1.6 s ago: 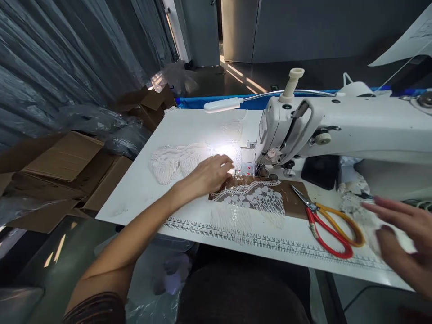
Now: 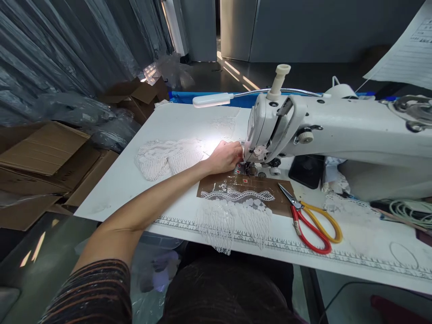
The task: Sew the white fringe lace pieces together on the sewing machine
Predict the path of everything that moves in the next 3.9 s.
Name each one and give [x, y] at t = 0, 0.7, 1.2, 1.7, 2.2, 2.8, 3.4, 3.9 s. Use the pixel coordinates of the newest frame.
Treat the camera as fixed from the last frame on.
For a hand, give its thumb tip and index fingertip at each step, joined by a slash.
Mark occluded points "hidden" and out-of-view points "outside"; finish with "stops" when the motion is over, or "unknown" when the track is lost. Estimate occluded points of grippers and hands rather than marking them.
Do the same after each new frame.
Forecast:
white fringe lace piece: [236, 212] [236, 212] [236, 212] [236, 212] [229, 205] [230, 205] [232, 202] [230, 201]
left hand: [238, 158]/[239, 162] [228, 152]/[230, 150] [231, 178]/[229, 179] [238, 169]/[235, 173] [248, 182]/[245, 185] [237, 148]/[239, 150] [241, 171]/[241, 169] [242, 169]/[243, 168]

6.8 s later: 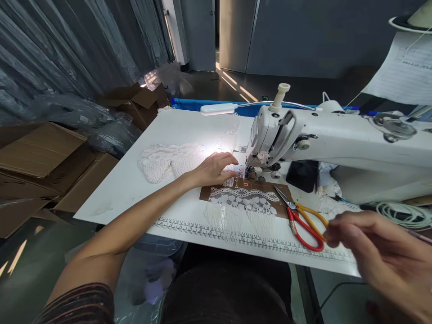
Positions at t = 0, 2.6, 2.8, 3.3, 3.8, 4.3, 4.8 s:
scissors with red and yellow handles: [302, 220] [302, 220] [298, 216] [300, 217] [277, 219] [302, 204] [309, 210]
left hand: [238, 175]/[238, 169] [247, 201]/[251, 203] [245, 219]/[247, 227] [236, 208]/[239, 211] [236, 203]/[235, 205] [249, 211]/[249, 211] [238, 192]/[237, 194]
right hand: [336, 227]/[334, 235] [337, 231]/[335, 214] [300, 239]/[299, 216] [299, 226]/[301, 200] [255, 214]/[270, 228] [293, 205]/[287, 192] [247, 185]/[246, 183]

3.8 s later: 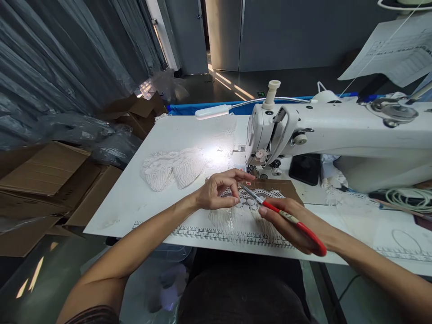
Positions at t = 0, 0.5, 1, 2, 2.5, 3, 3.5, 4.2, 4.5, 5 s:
scissors with red and yellow handles: [283, 216] [307, 199] [317, 204] stops
left hand: [239, 204]/[238, 206] [254, 211]/[254, 211] [241, 193]/[240, 195] [246, 168]/[249, 164] [246, 167]/[249, 163] [247, 169]/[250, 164] [248, 169]/[247, 161] [239, 172]/[243, 167] [250, 173]/[245, 172] [248, 175]/[245, 173]
right hand: [260, 214]/[276, 227] [298, 200]/[291, 188] [250, 184]/[248, 183] [253, 174]/[254, 174] [256, 172]/[258, 172] [255, 172]/[255, 170] [252, 171]/[254, 170] [256, 190]/[252, 185] [261, 190]/[255, 185] [264, 189]/[256, 183]

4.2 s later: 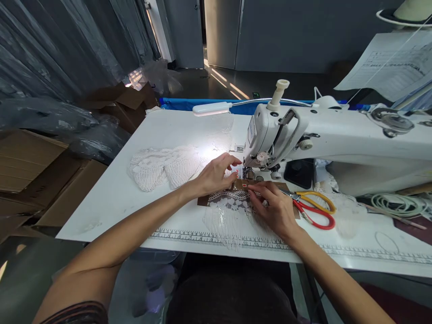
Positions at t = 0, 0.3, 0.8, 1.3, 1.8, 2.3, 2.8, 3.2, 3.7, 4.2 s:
left hand: [236, 174]/[240, 169] [247, 175]/[242, 174] [245, 177]/[241, 174] [244, 198]/[240, 202] [240, 182]/[234, 192] [241, 177]/[243, 172] [242, 176]/[241, 168] [247, 169]/[245, 164] stops
right hand: [253, 193]/[249, 188] [258, 193]/[251, 187] [261, 192]/[253, 185] [248, 198]/[239, 181] [250, 189]/[248, 187] [246, 183]/[240, 178] [249, 181]/[246, 178] [251, 176]/[253, 176] [251, 176]/[251, 175] [250, 174]/[250, 173]

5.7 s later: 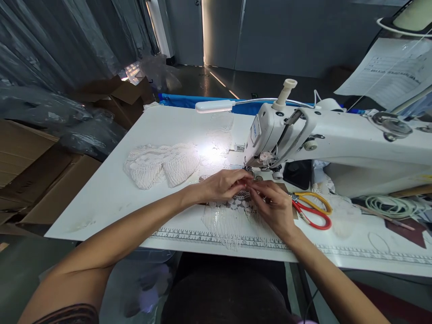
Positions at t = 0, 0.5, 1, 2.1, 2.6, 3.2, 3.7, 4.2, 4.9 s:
left hand: [245, 188]/[253, 184] [233, 168]/[230, 175] [240, 171]/[240, 175] [241, 170]/[240, 177] stops
right hand: [253, 191]/[246, 186] [258, 178]/[254, 179] [252, 180]/[248, 175] stops

